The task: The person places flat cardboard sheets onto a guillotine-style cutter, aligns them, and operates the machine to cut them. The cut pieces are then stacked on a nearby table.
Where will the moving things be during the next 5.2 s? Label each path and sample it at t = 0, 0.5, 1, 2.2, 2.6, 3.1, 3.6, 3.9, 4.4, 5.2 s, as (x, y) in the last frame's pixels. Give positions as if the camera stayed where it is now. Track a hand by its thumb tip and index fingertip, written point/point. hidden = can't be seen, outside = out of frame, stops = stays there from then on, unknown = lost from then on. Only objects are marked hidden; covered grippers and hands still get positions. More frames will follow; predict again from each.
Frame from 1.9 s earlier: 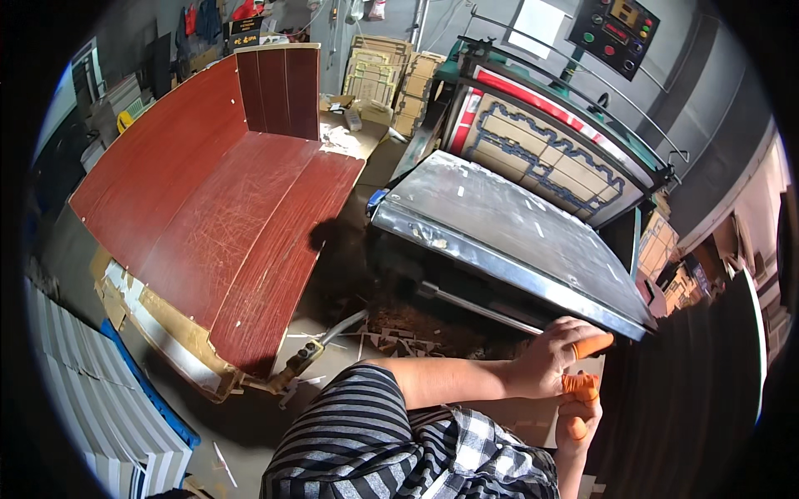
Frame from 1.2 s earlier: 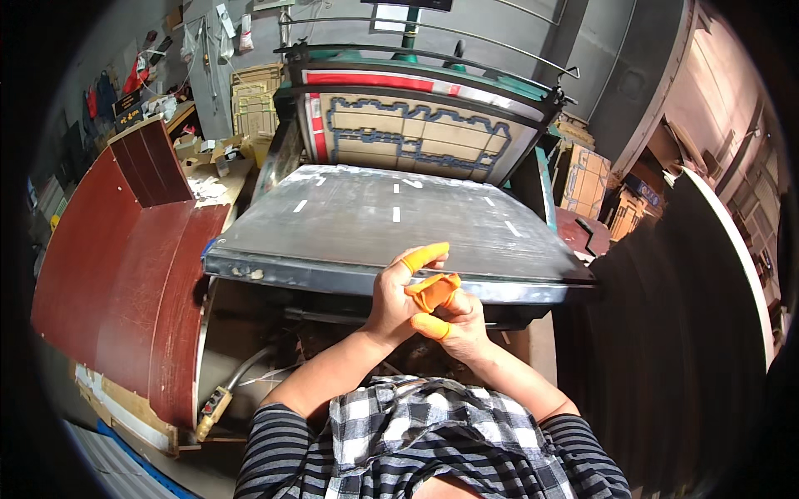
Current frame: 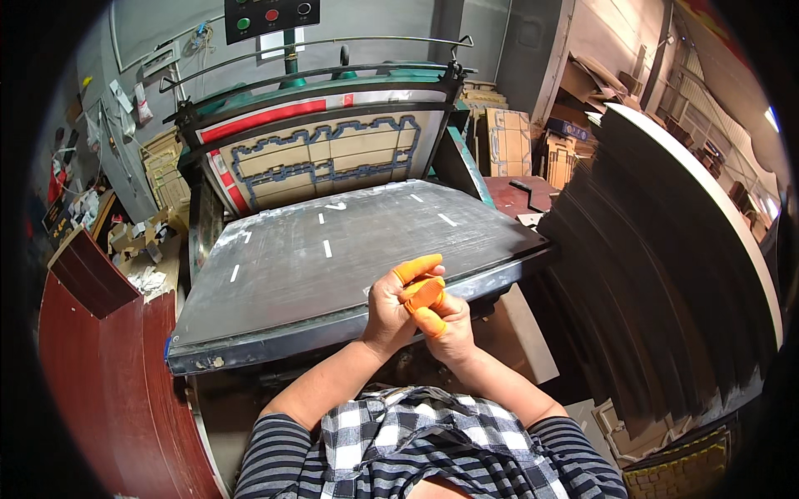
brown cardboard sheet: (712, 185) (712, 185) (712, 185) outside (293, 230) (338, 239) (324, 227) (331, 229) (346, 233) (329, 236)
left hand: (438, 287)/(434, 258) (337, 293)/(403, 224) (409, 306)/(431, 251) (241, 329)/(232, 315) (195, 355)/(185, 344) (220, 357)/(211, 347) (288, 305)/(275, 283) (311, 280)/(302, 262) (310, 292)/(293, 276) (337, 289)/(320, 271)
right hand: (413, 316)/(405, 296) (416, 279)/(408, 259) (488, 239)/(493, 216) (687, 108)/(684, 70) (386, 264)/(367, 246) (382, 272)/(365, 256) (348, 264)/(340, 259) (345, 265)/(340, 246) (392, 252)/(404, 235) (399, 248)/(407, 231)

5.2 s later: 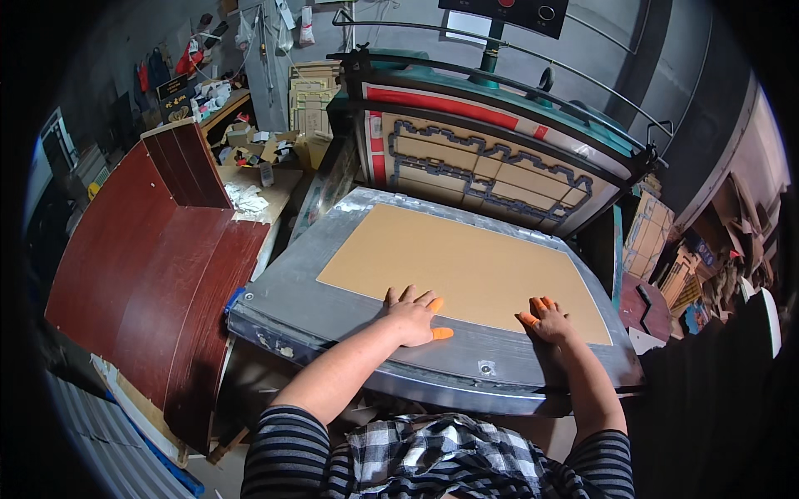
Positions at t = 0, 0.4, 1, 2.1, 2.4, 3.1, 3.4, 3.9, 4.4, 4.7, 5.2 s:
brown cardboard sheet: (462, 268) (474, 268) (475, 267) hidden hidden (486, 279) (468, 290) (447, 332) (448, 319) (317, 292) (124, 324)
left hand: (446, 332)/(437, 300) (443, 334)/(431, 297) (446, 338)/(434, 301) (482, 335)/(488, 319) (494, 345)/(491, 318) (379, 276)/(376, 244) (383, 327)/(370, 289) (346, 368)/(343, 332) (329, 320)/(335, 312) (170, 254)/(179, 245) (130, 400)/(127, 391)
right hand: (521, 314)/(535, 298) (546, 142)/(562, 100) (544, 31)/(546, 16) (555, 368)/(564, 354) (546, 358)/(556, 341) (566, 409)/(583, 390) (524, 353)/(542, 332) (546, 406)/(554, 390) (556, 394)/(557, 382) (484, 351)/(460, 324) (206, 293)/(196, 280)

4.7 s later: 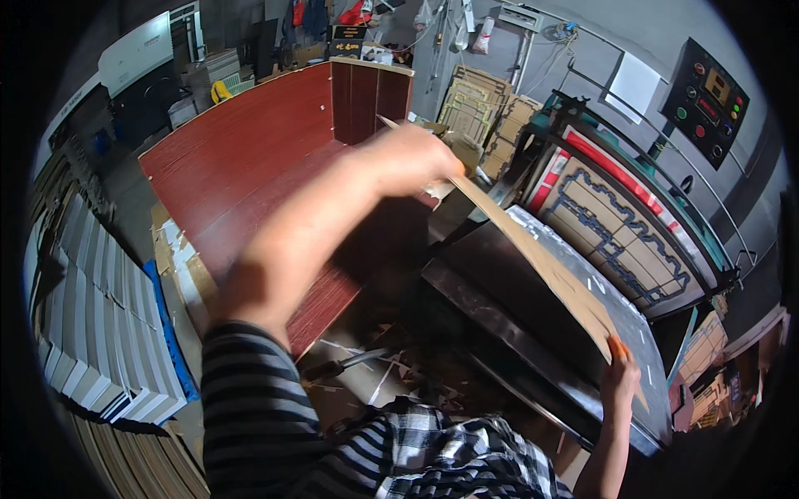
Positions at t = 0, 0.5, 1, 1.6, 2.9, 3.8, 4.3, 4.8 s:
brown cardboard sheet: (556, 274) (290, 214) (293, 217) (322, 209) stops
brown cardboard sheet: hidden hidden hidden hidden (703, 319) (595, 305) (601, 312) (604, 314)
left hand: (430, 180)/(445, 178) (218, 291)/(218, 280) (290, 291)/(289, 284) (300, 260)/(292, 241) (521, 272)/(522, 237) (557, 332)/(564, 306) (567, 338)/(562, 309) (574, 357)/(565, 328)
right hand: (615, 364)/(611, 338) (385, 231)/(378, 214) (441, 403)/(439, 397) (552, 415)/(565, 395) (712, 448)/(727, 421) (590, 343)/(584, 326) (578, 325)/(577, 318) (641, 260)/(659, 235)

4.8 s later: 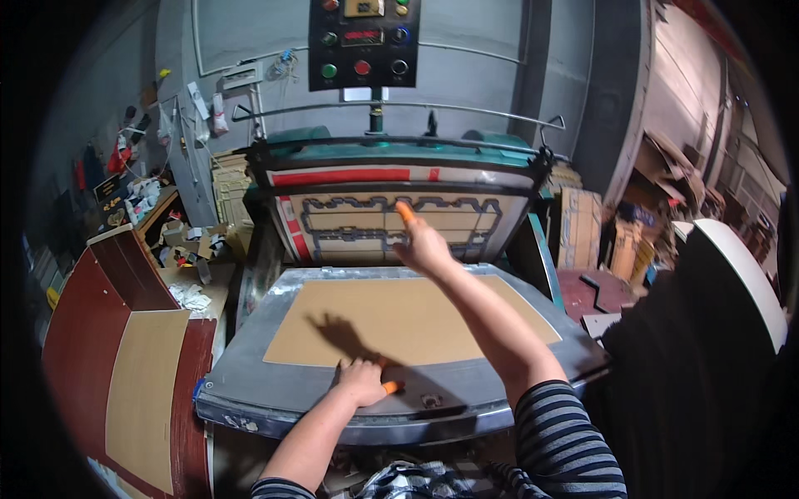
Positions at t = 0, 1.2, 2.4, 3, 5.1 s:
brown cardboard sheet: (406, 321) hidden hidden (405, 350) (133, 398)
left hand: (400, 386)/(376, 363) (385, 213)/(376, 205) (373, 251)/(365, 219) (348, 402)/(326, 377) (189, 456)/(173, 443)
right hand: (393, 249)/(397, 209) (571, 402)/(578, 372) (551, 421)/(558, 407) (500, 413)/(509, 388) (381, 496)/(374, 479)

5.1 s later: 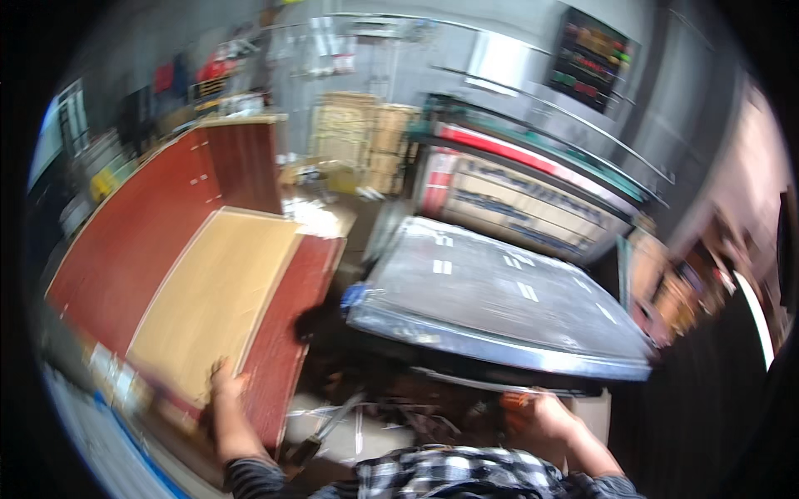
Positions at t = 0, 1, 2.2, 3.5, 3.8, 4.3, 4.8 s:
brown cardboard sheet: (210, 293) (280, 276) stops
brown cardboard sheet: (755, 312) (781, 257) (557, 273) (604, 255) (616, 241) (661, 260) (661, 260)
left hand: (246, 370)/(229, 353) (419, 261)/(424, 244) (498, 320)/(493, 294) (525, 329)/(505, 307) (527, 331)/(516, 308) (530, 283)/(515, 274) (590, 274)/(595, 264)

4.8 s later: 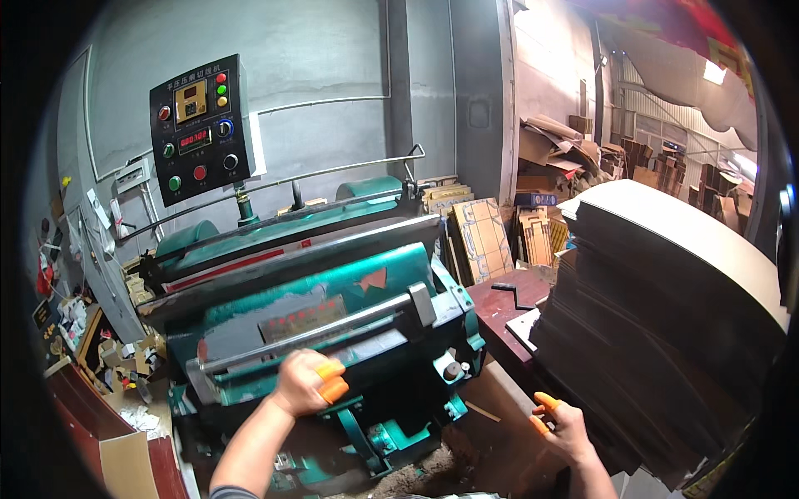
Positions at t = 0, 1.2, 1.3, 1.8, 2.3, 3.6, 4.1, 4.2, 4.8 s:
brown cardboard sheet: (278, 439) (278, 439) (278, 439) (278, 487) outside hidden hidden hidden hidden
brown cardboard sheet: (693, 225) (693, 225) (693, 225) (693, 225) (693, 225) (693, 225) (719, 244) (719, 240) (263, 463)
left hand: (336, 384)/(333, 371) (243, 366)/(227, 347) (250, 403)/(229, 383) outside unknown
right hand: (528, 421)/(534, 396) (490, 437)/(489, 424) (477, 441)/(474, 429) (428, 482)/(409, 436) (315, 489)/(275, 479) (534, 353)/(537, 324) (702, 254)/(714, 257) (707, 241)/(716, 237) (395, 446)/(368, 432)

